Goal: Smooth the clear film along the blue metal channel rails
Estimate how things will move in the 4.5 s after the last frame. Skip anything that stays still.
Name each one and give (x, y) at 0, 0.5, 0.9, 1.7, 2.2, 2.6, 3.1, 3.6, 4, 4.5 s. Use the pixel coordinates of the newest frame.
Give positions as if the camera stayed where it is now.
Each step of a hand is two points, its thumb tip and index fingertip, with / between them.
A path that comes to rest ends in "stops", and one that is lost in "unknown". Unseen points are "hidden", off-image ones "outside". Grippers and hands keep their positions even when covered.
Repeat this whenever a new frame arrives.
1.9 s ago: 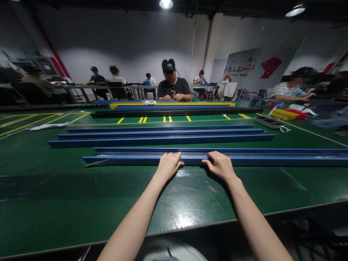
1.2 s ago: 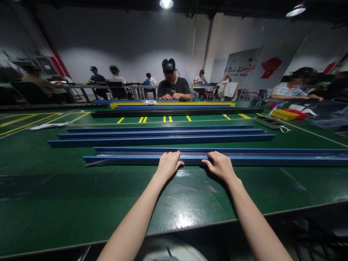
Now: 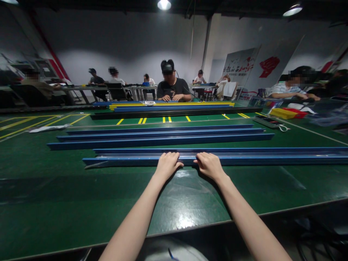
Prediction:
blue metal channel rail with clear film: (220, 157) (232, 157) (231, 158) (240, 158) stops
right hand: (195, 160)/(198, 162) (207, 159)/(210, 161) (203, 160)/(206, 160) stops

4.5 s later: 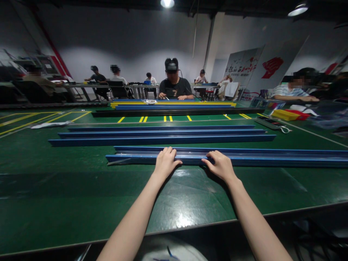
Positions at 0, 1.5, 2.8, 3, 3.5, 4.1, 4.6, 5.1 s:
blue metal channel rail with clear film: (243, 158) (241, 158) (231, 157) (231, 158) (226, 157) (221, 157) stops
left hand: (181, 163)/(175, 158) (179, 161)/(177, 157) (162, 164)/(162, 161) (155, 164)/(154, 160) (150, 165)/(147, 161) (144, 164)/(142, 160) stops
right hand: (203, 159)/(207, 159) (203, 159)/(210, 160) (203, 159)/(207, 161) (195, 160)/(199, 162) (177, 161)/(184, 163) (161, 162)/(167, 162) (162, 161)/(167, 163) (165, 161)/(168, 164)

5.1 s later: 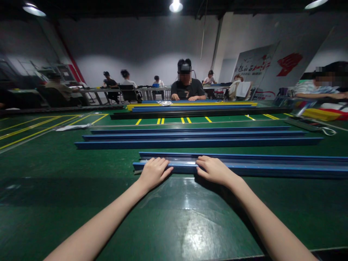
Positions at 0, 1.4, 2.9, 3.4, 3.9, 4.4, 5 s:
blue metal channel rail with clear film: (275, 166) (272, 166) (270, 166) (275, 166) (262, 164) (249, 163) (238, 161)
left hand: (172, 169)/(167, 166) (163, 169)/(160, 165) (186, 173)/(182, 169) (204, 171)/(200, 168) (184, 166)/(179, 165) (172, 165)/(168, 165) (177, 166)/(175, 162)
right hand: (197, 168)/(200, 171) (189, 170)/(186, 166) (216, 169)/(215, 169) (234, 168)/(235, 172) (212, 165)/(214, 168) (225, 164)/(226, 165) (208, 161)/(209, 163)

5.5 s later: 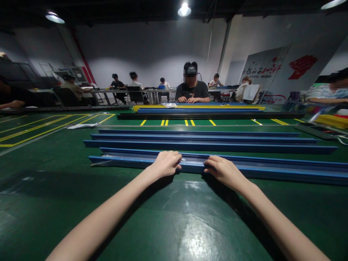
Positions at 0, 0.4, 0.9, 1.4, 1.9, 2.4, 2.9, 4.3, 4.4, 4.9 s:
blue metal channel rail with clear film: (231, 166) (220, 165) (212, 163) (199, 161) (188, 159) (183, 155) (176, 151) (182, 143) stops
left hand: (180, 166)/(178, 164) (165, 164)/(164, 164) (185, 165)/(185, 162) (172, 162)/(172, 162) (168, 162)/(166, 160) (177, 149)/(175, 149) (172, 147)/(171, 143) (168, 139)/(166, 138) (167, 140)/(166, 138) (176, 129)/(175, 129)
right hand: (206, 169)/(205, 167) (221, 166)/(222, 169) (204, 163)/(205, 165) (212, 164)/(213, 164) (211, 160)/(214, 162) (203, 156)/(207, 157) (205, 150)/(207, 144) (202, 139)/(203, 139) (203, 140)/(204, 140) (206, 130)/(205, 130)

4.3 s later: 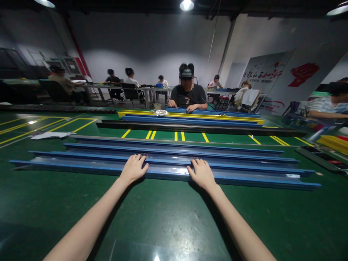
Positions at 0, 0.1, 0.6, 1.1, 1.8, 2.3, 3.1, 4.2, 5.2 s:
blue metal channel rail with clear film: (175, 148) (175, 148) (175, 148) (177, 149) (178, 148) (182, 144) (168, 197) (149, 208) (155, 204)
left hand: (147, 163)/(147, 159) (147, 164)/(147, 160) (159, 150)/(159, 148) (166, 152)/(171, 142) (170, 154)/(172, 141) (174, 151)/(176, 133) (161, 211)/(166, 178) (183, 215)/(182, 193) (216, 206)/(205, 197)
right hand: (188, 166)/(191, 164) (189, 168)/(191, 165) (194, 152)/(194, 152) (192, 154)/(191, 145) (188, 154)/(190, 143) (197, 152)/(200, 137) (194, 215)/(199, 186) (200, 216)/(201, 193) (229, 205)/(227, 201)

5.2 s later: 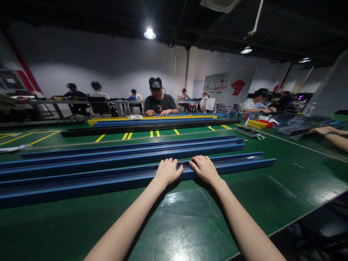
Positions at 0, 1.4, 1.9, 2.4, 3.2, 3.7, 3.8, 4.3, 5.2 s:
left hand: (182, 165)/(176, 165) (181, 165)/(176, 165) (181, 165)/(177, 164) (181, 165)/(177, 164) (181, 165)/(176, 164) (181, 165)/(177, 164) (181, 165)/(177, 164) (181, 165)/(176, 165) (159, 167)/(156, 164)
right hand: (190, 162)/(191, 163) (190, 162)/(191, 162) (190, 161)/(191, 162) (190, 162)/(191, 162) (190, 162)/(191, 162) (190, 162)/(191, 162) (191, 162)/(191, 162) (190, 162)/(191, 162) (193, 169)/(193, 158)

